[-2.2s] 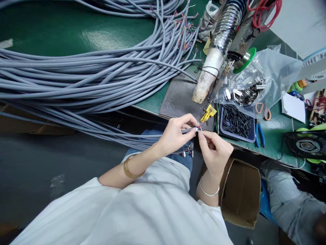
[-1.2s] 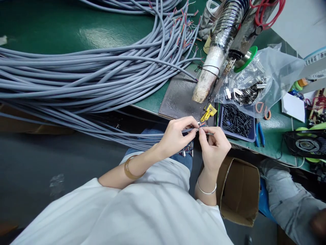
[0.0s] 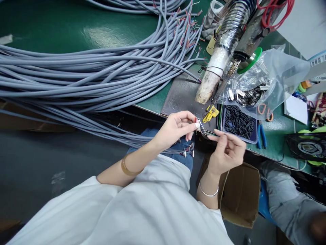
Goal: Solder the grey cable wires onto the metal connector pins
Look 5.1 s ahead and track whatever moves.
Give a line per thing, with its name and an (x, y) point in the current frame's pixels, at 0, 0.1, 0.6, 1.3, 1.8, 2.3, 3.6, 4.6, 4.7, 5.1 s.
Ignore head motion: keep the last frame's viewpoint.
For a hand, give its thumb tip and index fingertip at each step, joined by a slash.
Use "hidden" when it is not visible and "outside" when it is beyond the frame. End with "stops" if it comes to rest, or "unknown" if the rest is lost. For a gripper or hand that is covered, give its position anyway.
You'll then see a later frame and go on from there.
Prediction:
grey cable with coloured wire ends: (187, 125) (189, 125) (192, 126) (190, 120) (191, 118) (190, 121) (191, 118) (188, 125) (189, 126) (190, 131)
metal pin connector: (202, 129) (202, 126) (206, 125) (206, 115) (207, 114) (206, 116) (208, 113) (205, 129) (207, 132) (204, 130)
left hand: (203, 125)/(196, 124) (203, 125)/(196, 124) (204, 127)/(197, 125) (203, 118)/(198, 119) (204, 115)/(200, 118) (203, 119)/(199, 120) (204, 116)/(201, 118) (200, 126)/(197, 122) (200, 128)/(197, 124) (202, 134)/(198, 129)
right hand: (222, 135)/(226, 134) (211, 134)/(212, 134) (207, 132)/(209, 134) (207, 125)/(208, 128) (206, 122)/(208, 125) (206, 124)/(207, 127) (205, 121)/(206, 122) (205, 130)/(206, 133) (218, 132)/(220, 133) (208, 129)/(207, 123)

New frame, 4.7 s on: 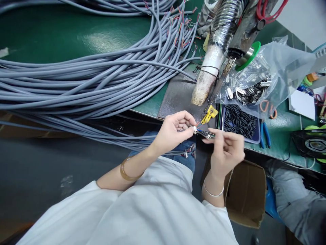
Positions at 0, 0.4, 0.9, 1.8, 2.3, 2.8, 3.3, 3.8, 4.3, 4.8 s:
metal pin connector: (205, 134) (202, 132) (200, 132) (200, 131) (200, 131) (201, 132) (199, 132) (200, 134) (200, 131) (199, 129)
left hand: (198, 131)/(194, 126) (200, 137)/(196, 132) (199, 136)/(193, 130) (197, 135)/(192, 131) (196, 133)/(192, 129) (196, 139)/(193, 133) (195, 135)/(191, 130) (197, 135)/(196, 131) (197, 130)/(191, 128) (201, 137)/(194, 133)
right hand: (217, 134)/(218, 135) (206, 132)/(204, 125) (204, 136)/(200, 128) (200, 134)/(199, 127) (202, 134)/(201, 126) (198, 135)/(197, 129) (202, 138)/(199, 130) (199, 138)/(197, 129) (210, 140)/(212, 139) (198, 137)/(198, 138)

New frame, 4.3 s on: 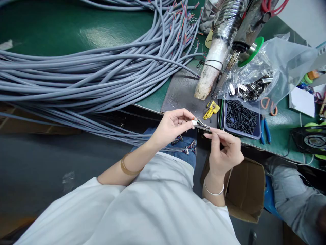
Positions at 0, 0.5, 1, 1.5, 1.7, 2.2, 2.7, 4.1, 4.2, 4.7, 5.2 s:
grey cable with coloured wire ends: (186, 122) (189, 126) (189, 123) (190, 117) (190, 115) (189, 116) (190, 118) (190, 116) stops
metal pin connector: (203, 125) (201, 123) (204, 119) (206, 111) (206, 109) (206, 111) (204, 113) (206, 109) stops
left hand: (200, 123)/(194, 122) (204, 131)/(197, 127) (201, 123)/(196, 122) (201, 116)/(201, 116) (201, 114)/(201, 115) (200, 115)/(199, 116) (203, 119)/(197, 118) (202, 114)/(199, 115) stops
right hand: (212, 134)/(214, 133) (201, 131)/(200, 132) (206, 129)/(207, 130) (208, 122)/(209, 124) (207, 119)/(208, 121) (206, 121)/(207, 124) (209, 120)/(210, 123) (206, 119)/(207, 122) (208, 118)/(209, 121) (206, 118)/(208, 120) (206, 116)/(207, 119)

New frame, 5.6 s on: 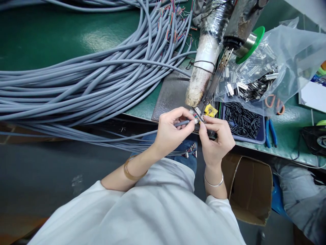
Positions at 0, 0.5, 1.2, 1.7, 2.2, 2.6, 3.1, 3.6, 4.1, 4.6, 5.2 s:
grey cable with coloured wire ends: (182, 123) (181, 126) (183, 120) (183, 122) (182, 127) (183, 121) (184, 121) (184, 127) (174, 143) (176, 148) (176, 146)
metal pin connector: (199, 114) (199, 122) (201, 114) (198, 116) (201, 122) (199, 115) (200, 112) (200, 121) (206, 140) (202, 142) (196, 134)
left hand: (195, 122)/(194, 123) (197, 124)/(194, 124) (194, 120)/(197, 122) (198, 123)/(195, 121) (197, 126)/(194, 126) (193, 121)/(196, 122) (194, 119)/(197, 120) (195, 127)/(197, 128) (189, 142)/(195, 141) (190, 151)/(192, 148) (191, 150)/(193, 142)
right hand: (200, 124)/(201, 128) (214, 133)/(218, 132) (202, 124)/(203, 128) (203, 124)/(204, 126) (214, 129)/(217, 132) (201, 126)/(200, 129) (201, 125)/(201, 127) (203, 134)/(205, 135) (204, 144)/(207, 147) (206, 137)/(208, 140) (198, 145)/(197, 141)

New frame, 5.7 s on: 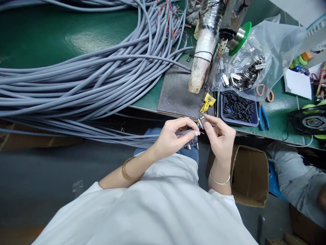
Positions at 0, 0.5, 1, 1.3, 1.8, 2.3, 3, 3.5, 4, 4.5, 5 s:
grey cable with coloured wire ends: (184, 132) (186, 122) (184, 117) (185, 111) (186, 107) stops
metal pin connector: (203, 122) (202, 116) (200, 110) (202, 104) (202, 101) (203, 102) (202, 102) (203, 100) (201, 101) (203, 99) (203, 99)
left hand: (198, 132)/(197, 133) (200, 123)/(193, 123) (199, 116)/(193, 116) (198, 109)/(195, 111) (196, 108)/(195, 109) (196, 108)/(195, 109) (198, 106)/(194, 108) stops
right hand: (205, 124)/(205, 115) (235, 124)/(239, 116) (204, 121)/(203, 120) (204, 116)/(205, 117) (204, 111)/(205, 112) (204, 111)/(205, 115) (204, 112)/(205, 114) (204, 108)/(204, 110) (202, 110)/(204, 112) (204, 108)/(205, 110) (204, 108)/(205, 110)

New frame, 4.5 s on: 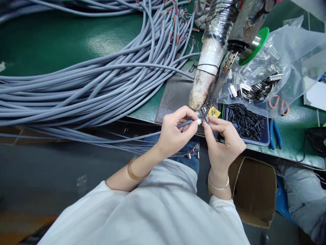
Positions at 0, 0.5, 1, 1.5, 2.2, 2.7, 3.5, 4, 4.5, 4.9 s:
grey cable with coloured wire ends: (185, 124) (185, 123) (185, 128) (178, 154) (183, 141) (186, 138) (189, 139) (186, 140) (184, 133) (185, 129)
metal pin connector: (205, 115) (205, 115) (203, 122) (195, 150) (205, 134) (206, 128) (206, 130) (205, 131) (202, 125) (201, 119)
left hand: (199, 121)/(196, 124) (199, 122)/(196, 124) (197, 129)/(195, 130) (180, 156)/(196, 157) (199, 145)/(199, 139) (203, 140)/(198, 137) (202, 142)/(201, 139) (201, 142)/(198, 140) (200, 134)/(190, 132) (199, 127)/(190, 126)
right hand: (205, 125)/(207, 128) (206, 125)/(206, 128) (206, 129)/(208, 131) (250, 138)/(249, 140) (244, 122)/(242, 125) (214, 125)/(213, 125) (211, 141)/(208, 140) (244, 149)/(250, 142) (207, 136)/(209, 139) (206, 131)/(208, 134)

